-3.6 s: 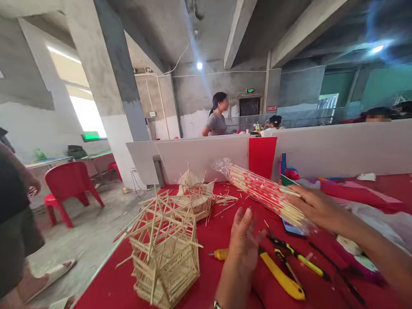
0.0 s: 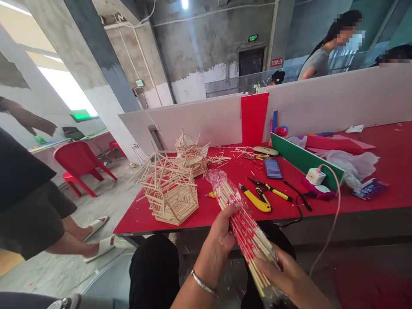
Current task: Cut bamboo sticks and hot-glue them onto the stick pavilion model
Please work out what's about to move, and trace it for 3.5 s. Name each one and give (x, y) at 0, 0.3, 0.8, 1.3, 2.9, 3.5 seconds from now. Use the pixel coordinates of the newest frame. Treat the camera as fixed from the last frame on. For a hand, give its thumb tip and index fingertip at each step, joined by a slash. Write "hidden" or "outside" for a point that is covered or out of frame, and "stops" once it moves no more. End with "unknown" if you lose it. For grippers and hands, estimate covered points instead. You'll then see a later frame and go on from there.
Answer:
bundle of plastic-wrapped bamboo sticks: (245, 233) (235, 227) (232, 212) (231, 204) (263, 179) (234, 225)
left hand: (240, 207)/(240, 207) (238, 212)/(244, 209) (235, 200)/(243, 197) (229, 184)/(235, 181) (228, 144)/(228, 145) (235, 200)/(236, 205)
right hand: (260, 256)/(248, 240) (244, 237)/(231, 232) (243, 230)/(237, 227) (241, 216)/(235, 215) (267, 185)/(261, 198) (260, 212)/(257, 212)

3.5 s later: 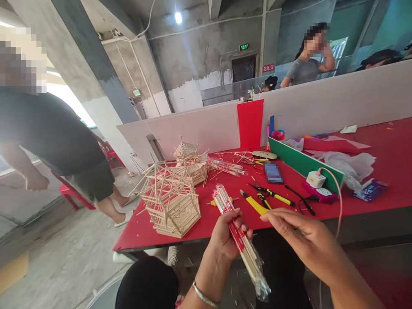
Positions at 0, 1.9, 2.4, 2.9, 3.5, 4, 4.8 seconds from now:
bundle of plastic-wrapped bamboo sticks: (239, 236) (245, 260) (228, 239) (223, 227) (228, 185) (228, 169) (225, 175)
small bunch of bamboo sticks: hidden hidden hidden (223, 199) (231, 172) (231, 165) (208, 237)
left hand: (239, 210)/(240, 215) (243, 237)/(243, 239) (224, 220)/(229, 220) (223, 212)/(223, 209) (228, 175)/(227, 174) (224, 165)/(226, 168) (193, 255)/(196, 244)
right hand: (266, 223)/(262, 222) (281, 208)/(269, 194) (232, 239)/(231, 236) (232, 217)/(232, 222) (237, 178)/(237, 184) (236, 175)/(235, 182) (223, 215)/(222, 213)

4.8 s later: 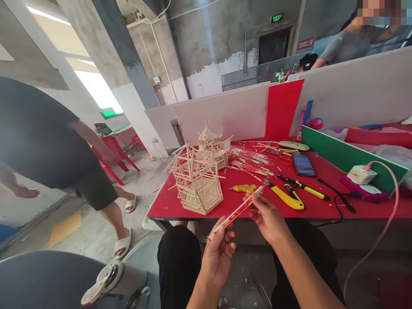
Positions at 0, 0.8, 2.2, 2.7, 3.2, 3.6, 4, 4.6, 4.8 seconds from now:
small bunch of bamboo sticks: (236, 214) (224, 215) (237, 229) (228, 211) (234, 204) (228, 200) (225, 200) (235, 201) (235, 200)
yellow hot glue gun: (247, 191) (247, 191) (247, 191) (247, 191) (247, 191) (247, 191) (245, 188) (262, 188) (261, 187)
left hand: (221, 227)/(222, 219) (222, 235)/(230, 242) (238, 236)/(248, 241) (230, 220)/(238, 232) (235, 216)/(241, 229) (227, 210)/(234, 224) (224, 211)/(227, 225) (234, 211)/(236, 227) (235, 209)/(237, 225)
right hand: (252, 195)/(249, 194) (218, 225)/(216, 230) (240, 196)/(236, 206) (224, 211)/(232, 224) (229, 199)/(230, 209) (222, 202)/(226, 212) (242, 196)/(243, 195) (271, 196)/(272, 194) (266, 188)/(267, 182)

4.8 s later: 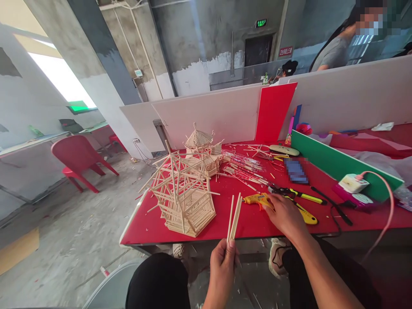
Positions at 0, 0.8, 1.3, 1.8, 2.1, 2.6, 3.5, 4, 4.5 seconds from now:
small bunch of bamboo sticks: (233, 221) (230, 194) (264, 234) (269, 245) (261, 244) (245, 237) (214, 210) (210, 206) (210, 206)
yellow hot glue gun: (259, 201) (260, 196) (265, 199) (253, 192) stops
yellow-handled cutting shears: (303, 213) (303, 213) (309, 214) (294, 199) (301, 203) (302, 209) stops
black and yellow pliers: (297, 193) (297, 193) (297, 193) (299, 189) (310, 195) (313, 199) stops
unfinished hexagonal stick pavilion: (183, 197) (183, 197) (183, 197) (183, 197) (183, 197) (183, 197) (176, 191) stops
left hand: (234, 238)/(236, 254) (231, 217)/(232, 234) (252, 239)/(251, 256) (251, 244)/(252, 261) (248, 245)/(249, 263) (241, 241)/(244, 256) (191, 224)/(192, 224) (204, 225)/(206, 228) (204, 220)/(208, 224)
right hand: (264, 201)/(264, 193) (248, 175)/(249, 169) (271, 204)/(272, 203) (284, 198)/(290, 188) (293, 205)/(300, 194) (230, 228)/(226, 237) (215, 201)/(217, 201) (219, 196)/(220, 204) (216, 215)/(212, 208)

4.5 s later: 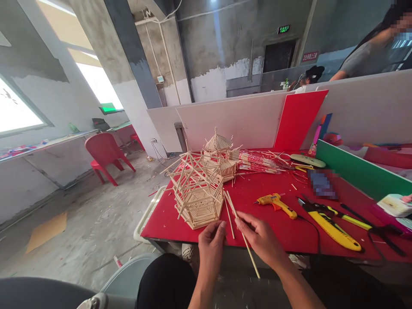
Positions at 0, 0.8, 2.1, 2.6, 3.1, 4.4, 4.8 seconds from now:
single bamboo stick: (247, 244) (247, 237) (249, 230) (246, 225) (233, 228) stops
tiered stick pavilion model: (220, 158) (220, 158) (220, 158) (220, 158) (219, 158) (224, 149) (224, 149)
right hand: (237, 219)/(231, 211) (239, 244)/(230, 230) (249, 227)/(240, 228) (247, 229)/(236, 223) (228, 166)/(229, 164) (228, 152)/(229, 153) (229, 151)/(229, 154)

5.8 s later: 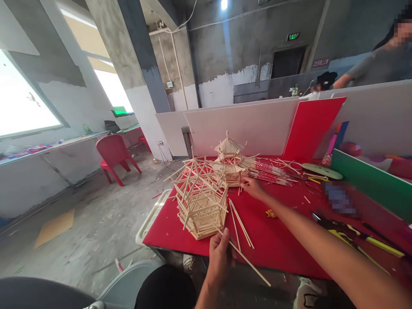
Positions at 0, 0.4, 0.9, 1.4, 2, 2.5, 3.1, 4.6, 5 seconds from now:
single bamboo stick: (243, 257) (239, 241) (222, 222) (221, 219) (221, 217) (221, 215) (221, 215) (222, 217) (223, 218)
left hand: (227, 228)/(235, 246) (223, 227)/(231, 240) (208, 224)/(210, 226) (205, 223)/(207, 226) (206, 222)/(207, 227) (205, 221)/(207, 225) (204, 221)/(207, 224) (207, 223)/(209, 226) (208, 223)/(210, 228)
right hand: (238, 182)/(239, 181) (249, 233)/(244, 227) (238, 217)/(243, 213) (236, 214)/(238, 211) (236, 211)/(236, 209) (235, 209)/(235, 208) (235, 210)/(235, 207) (237, 213)/(238, 207) (238, 213)/(239, 208)

